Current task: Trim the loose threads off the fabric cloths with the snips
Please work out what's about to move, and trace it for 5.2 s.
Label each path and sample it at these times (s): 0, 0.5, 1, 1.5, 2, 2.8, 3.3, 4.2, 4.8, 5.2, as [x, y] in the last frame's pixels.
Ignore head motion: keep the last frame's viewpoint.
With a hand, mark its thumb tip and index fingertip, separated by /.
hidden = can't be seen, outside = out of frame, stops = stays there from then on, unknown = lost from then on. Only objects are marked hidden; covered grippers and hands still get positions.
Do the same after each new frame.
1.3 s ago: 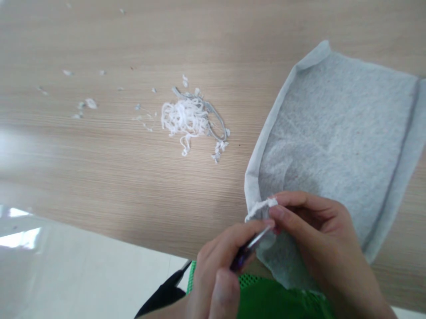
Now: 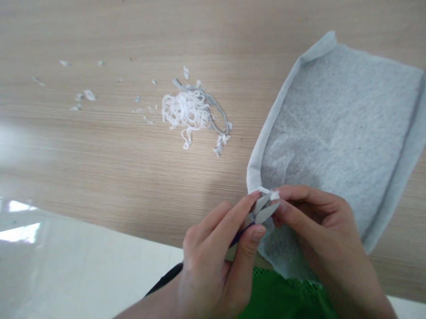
purple-handled thread snips: [253, 217] [259, 214] [262, 209] [250, 209] [226, 196] [177, 171] [226, 228] [260, 216] [262, 212] [224, 199]
grey cloth with folded edges: [335, 151] [334, 149] [336, 149] [342, 153] [342, 157] [347, 162] [345, 171] [341, 153] [341, 150] [340, 148]
left hand: [252, 228]/[259, 196] [254, 228]/[262, 197] [253, 225]/[264, 199] [249, 219]/[266, 200] unknown
right hand: [272, 204]/[270, 201] [270, 204]/[270, 200] [272, 206]/[273, 200] [271, 206]/[273, 202] [271, 208]/[270, 206] [271, 204]/[269, 203] [271, 213]/[267, 213] [275, 213]/[272, 214] [272, 211]/[271, 211] [272, 211]/[271, 212]

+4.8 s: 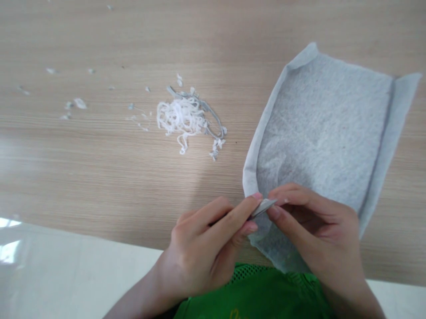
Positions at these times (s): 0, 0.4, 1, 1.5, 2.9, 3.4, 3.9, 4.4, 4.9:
purple-handled thread snips: [258, 211] [222, 201] [253, 217] [255, 215] [258, 216] [258, 215] [254, 216] [261, 214] [261, 214]
grey cloth with folded edges: [325, 151] [324, 150] [324, 152] [324, 150] [325, 152] [324, 147] [323, 146] [322, 142] [320, 141]
left hand: [248, 226]/[258, 200] [224, 210]/[238, 188] [248, 234]/[255, 199] [248, 232]/[255, 201] [252, 233]/[256, 202] [249, 233]/[259, 203] [248, 231]/[258, 201] [251, 231]/[259, 201] [252, 227]/[259, 200]
right hand: [268, 210]/[267, 210] [267, 210]/[267, 211] [267, 212]/[265, 213] [269, 212]/[266, 213] [271, 211]/[267, 212] [269, 211]/[268, 211] [271, 215]/[270, 213] stops

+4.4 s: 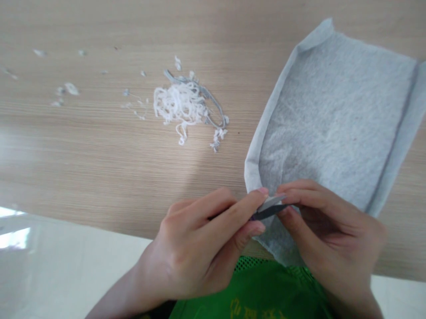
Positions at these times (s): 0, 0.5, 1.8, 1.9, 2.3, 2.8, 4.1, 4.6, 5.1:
purple-handled thread snips: [265, 208] [266, 208] [209, 181] [204, 180] [178, 169] [181, 174] [139, 157] stops
grey cloth with folded edges: [335, 131] [333, 131] [335, 146] [325, 152] [299, 178] stops
left hand: [255, 225]/[263, 195] [256, 221]/[263, 193] [213, 188]/[229, 164] [209, 187]/[223, 162] [190, 174]/[201, 150] [193, 179]/[203, 155] [145, 159]/[154, 136] [151, 162]/[157, 139] [154, 162]/[156, 137]
right hand: [276, 211]/[277, 207] [276, 212]/[278, 207] [265, 213]/[252, 210] [265, 227]/[234, 223] [325, 192]/[319, 183] [282, 179]/[275, 180] [187, 55]/[175, 65] [271, 182]/[265, 173] [285, 160]/[283, 164]

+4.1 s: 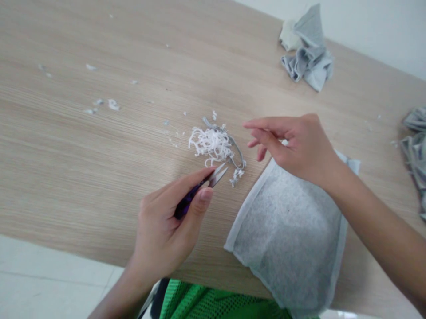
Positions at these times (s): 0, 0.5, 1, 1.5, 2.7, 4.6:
purple-handled thread snips: [202, 185] [205, 188] [205, 187] [196, 180] [198, 184] [188, 183]
left hand: [209, 188]/[215, 172] [213, 191]/[220, 175] [213, 191]/[219, 174] [204, 186]/[207, 166] [205, 186]/[209, 169] [194, 188]/[201, 166]
right hand: [253, 135]/[239, 134] [277, 219]/[273, 210] [290, 203]/[289, 206] [227, 134]/[222, 144] [258, 242]/[248, 245] [228, 126]/[220, 129]

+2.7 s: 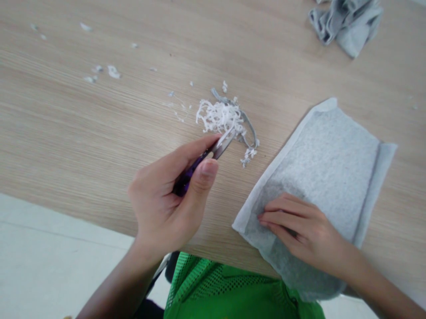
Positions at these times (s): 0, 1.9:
purple-handled thread snips: [206, 157] [195, 155]
left hand: [215, 158]/[220, 141] [202, 160]/[210, 136]
right hand: [269, 224]/[258, 226] [242, 93]/[232, 97]

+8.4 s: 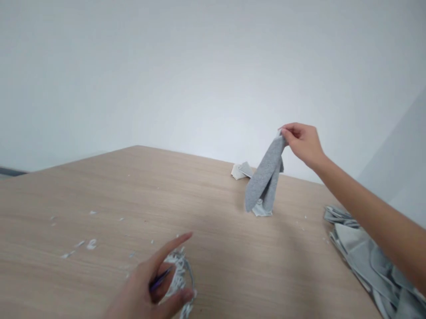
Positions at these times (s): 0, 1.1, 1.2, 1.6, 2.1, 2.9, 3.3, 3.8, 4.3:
purple-handled thread snips: [160, 280] [246, 250] [242, 250] [213, 246] [222, 216] [273, 103] [253, 225] [252, 240] [258, 240]
grey cloth with pale underside: [266, 175] [290, 279] [291, 283] [289, 290] [283, 270] [324, 177] [312, 260] [313, 278] [314, 281]
left hand: [190, 281]/[187, 238] [284, 273]/[266, 258] [279, 265]/[258, 270] [247, 256]/[234, 265] [244, 214]/[239, 219] [289, 108]/[267, 117] [265, 233]/[261, 232] [259, 249]/[254, 244] [262, 247]/[257, 239]
right hand: [281, 131]/[278, 132] [301, 203]/[293, 206] [309, 205]/[301, 205] [332, 232]/[320, 222] [359, 249]/[346, 241] [416, 163]/[389, 166] [355, 287]/[347, 288] outside/[327, 296] [227, 293]/[235, 267]

